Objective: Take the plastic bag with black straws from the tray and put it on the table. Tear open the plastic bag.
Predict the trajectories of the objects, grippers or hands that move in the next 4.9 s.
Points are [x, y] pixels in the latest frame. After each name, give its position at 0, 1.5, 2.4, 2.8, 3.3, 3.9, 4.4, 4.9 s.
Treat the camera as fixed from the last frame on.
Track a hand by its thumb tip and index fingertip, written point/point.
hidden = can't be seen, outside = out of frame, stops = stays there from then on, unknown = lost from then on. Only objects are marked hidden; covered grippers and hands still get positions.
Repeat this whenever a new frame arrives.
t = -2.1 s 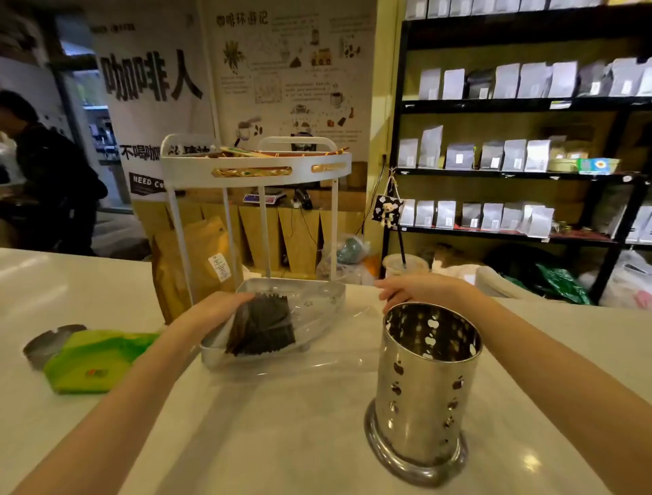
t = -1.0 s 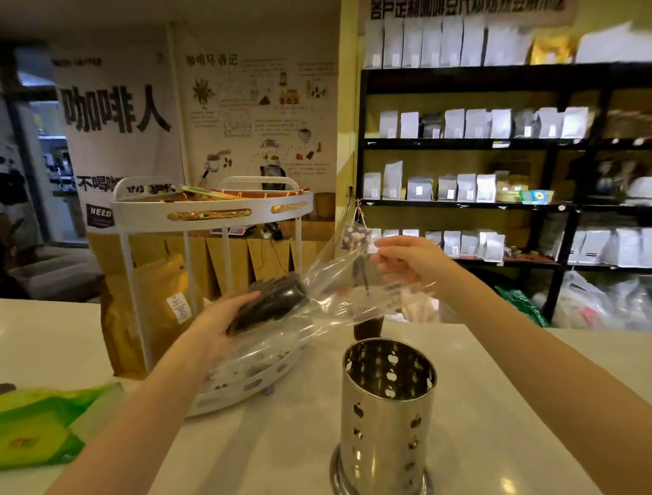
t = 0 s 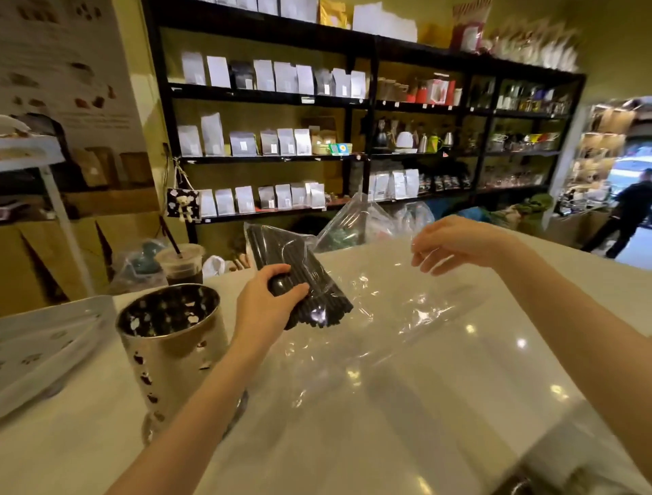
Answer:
clear plastic bag: [362, 296] [336, 362] [334, 366] [338, 374] [354, 368] [361, 357] [385, 376] [387, 401]
bundle of black straws: [306, 286] [287, 360] stops
left hand: [305, 280]/[288, 259] [278, 411]/[288, 370] [281, 403]/[290, 371] [288, 408]/[301, 375] [373, 458]/[383, 420] [402, 411]/[403, 378] [417, 426]/[418, 375] [427, 438]/[431, 390]
right hand: [413, 248]/[413, 253] [303, 442]/[287, 421] [287, 435]/[281, 440] [334, 432]/[327, 431] [361, 481]/[338, 469] [412, 418]/[407, 426] [461, 466]/[434, 436] [456, 435]/[438, 431]

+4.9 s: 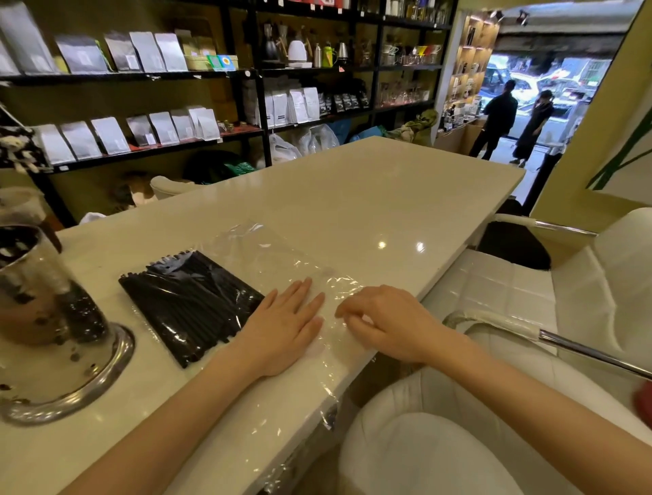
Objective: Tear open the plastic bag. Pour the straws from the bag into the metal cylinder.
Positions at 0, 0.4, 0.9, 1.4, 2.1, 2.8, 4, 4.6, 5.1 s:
clear plastic bag: [285, 301] [289, 323] [273, 326] [278, 261] [222, 188] [67, 106] [13, 86] outside outside
bundle of black straws: [192, 304] [193, 299] [199, 310] [201, 276] [138, 252] outside outside outside outside
left hand: [321, 321]/[327, 284] [249, 297]/[248, 273] [169, 336]/[177, 326] [181, 307]/[199, 319] [131, 234]/[194, 238] outside outside outside outside
right hand: [342, 310]/[332, 313] [302, 276]/[305, 257] [286, 268]/[301, 263] [210, 163]/[214, 174] [66, 8]/[88, 37] outside outside outside [5, 19]/outside

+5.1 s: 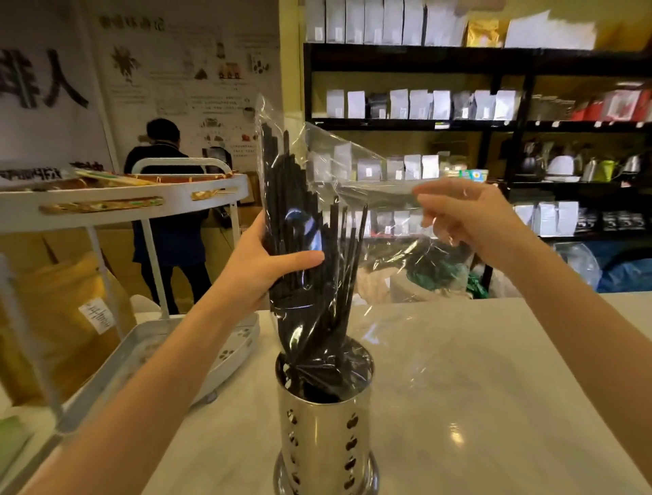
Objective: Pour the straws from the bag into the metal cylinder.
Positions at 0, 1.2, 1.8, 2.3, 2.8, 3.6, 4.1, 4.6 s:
clear plastic bag: [362, 240] [371, 218] [374, 206] [382, 197] [372, 196] [359, 210] [351, 234] [362, 203]
bundle of black straws: [306, 270] [316, 289] [336, 349] stops
left hand: [321, 259]/[306, 210] [307, 266]/[312, 236] [298, 253]/[301, 212] [284, 207]/[295, 191] [262, 226]/[279, 221] [269, 237]/[339, 285] [274, 239]/[346, 282] [258, 235]/[318, 252]
right hand: [417, 199]/[411, 191] [438, 209]/[423, 187] [416, 241]/[394, 219] [424, 224]/[401, 208] [420, 220]/[407, 208] [419, 194]/[406, 189] [417, 178]/[398, 179] [434, 153]/[420, 159]

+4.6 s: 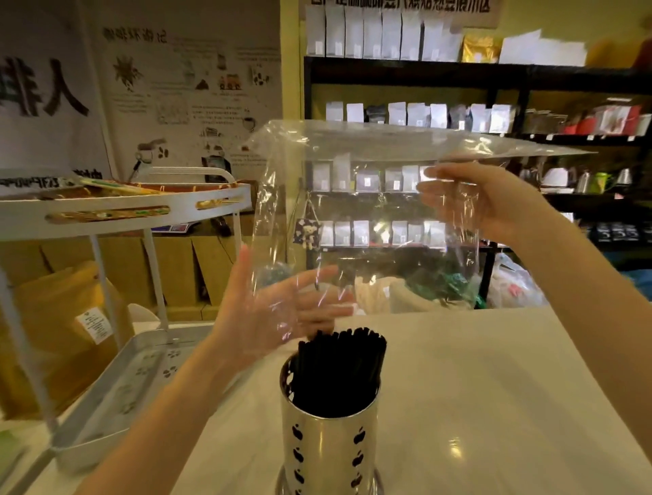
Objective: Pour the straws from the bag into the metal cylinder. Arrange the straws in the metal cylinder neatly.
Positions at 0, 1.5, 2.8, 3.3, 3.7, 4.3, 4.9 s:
clear plastic bag: [367, 214] outside [482, 481] stops
bundle of black straws: [336, 369] [336, 369] [336, 369] [345, 362] [336, 368] [331, 383] [335, 396]
left hand: [266, 246]/[323, 263] outside [384, 384]/[339, 289] [359, 374]/[373, 340] [367, 434]/[364, 320] [348, 419]/[351, 327] [337, 367]/[366, 342]
right hand: [438, 166]/[425, 171] [507, 381]/[524, 383] [366, 399]/[334, 336] [334, 391]/[322, 338] [317, 395]/[301, 339] [348, 415]/[341, 310] [345, 400]/[336, 367]

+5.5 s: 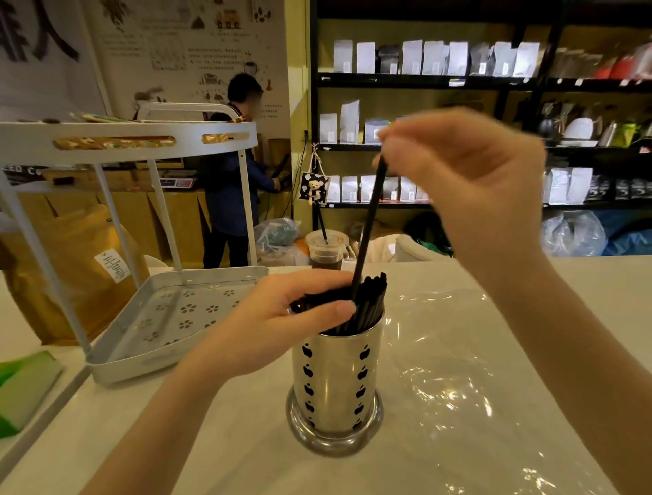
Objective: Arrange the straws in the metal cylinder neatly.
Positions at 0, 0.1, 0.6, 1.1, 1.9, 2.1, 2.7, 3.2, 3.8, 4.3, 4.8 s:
single black straw: [369, 225] [386, 187] [318, 193] [316, 258] hidden hidden hidden hidden hidden hidden hidden
single black straw: hidden hidden hidden hidden [367, 275] [404, 193] [276, 181] [333, 276] hidden hidden hidden
left hand: [351, 301]/[377, 268] [350, 297]/[377, 264] [222, 184]/[222, 163] [318, 229]/[325, 193] [357, 287]/[370, 251] [380, 302]/[396, 254] [209, 121]/[196, 89] [342, 256]/[357, 231] [357, 318]/[358, 268] [367, 326]/[367, 267] [338, 246]/[338, 202]
right hand: [386, 143]/[375, 120] [420, 59]/[418, 40] [409, 195]/[402, 196] [368, 299]/[354, 269] [372, 234]/[366, 202] [445, 88]/[438, 55] [378, 237]/[369, 234] [381, 247]/[345, 266] [359, 326]/[348, 264] [372, 290]/[357, 265] [511, 43]/[506, 16]

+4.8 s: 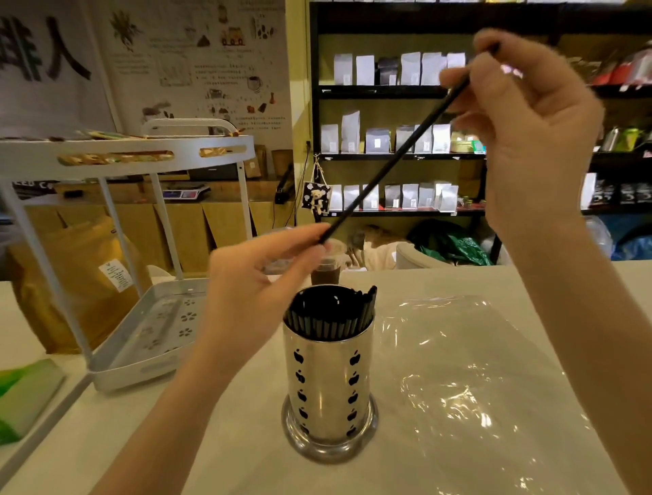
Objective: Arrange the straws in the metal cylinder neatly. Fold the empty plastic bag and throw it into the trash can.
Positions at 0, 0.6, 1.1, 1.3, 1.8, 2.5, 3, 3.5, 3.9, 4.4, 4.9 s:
clear plastic bag: [469, 398] [469, 398] [469, 398] [469, 398] [469, 398] [469, 398] [509, 446] [502, 436] [516, 453] [558, 456] [532, 432]
single black straw: [407, 145] [300, 243] hidden hidden hidden hidden hidden hidden hidden hidden hidden
left hand: [323, 253]/[322, 211] [266, 175]/[256, 143] [336, 289]/[352, 275] [310, 285]/[311, 234] [330, 324]/[325, 271] [359, 332]/[330, 254] [443, 406]/[413, 363] [439, 388]/[430, 342] [449, 371]/[430, 337] [463, 335]/[452, 303] [507, 336]/[444, 257]
right hand: [479, 60]/[473, 36] [350, 258]/[331, 277] [335, 346]/[326, 272] [333, 345]/[324, 280] [315, 314]/[298, 303] [361, 353]/[363, 263] [547, 378]/[566, 379] [544, 381]/[558, 364] [598, 361]/[599, 337] outside [597, 342]/[582, 332]

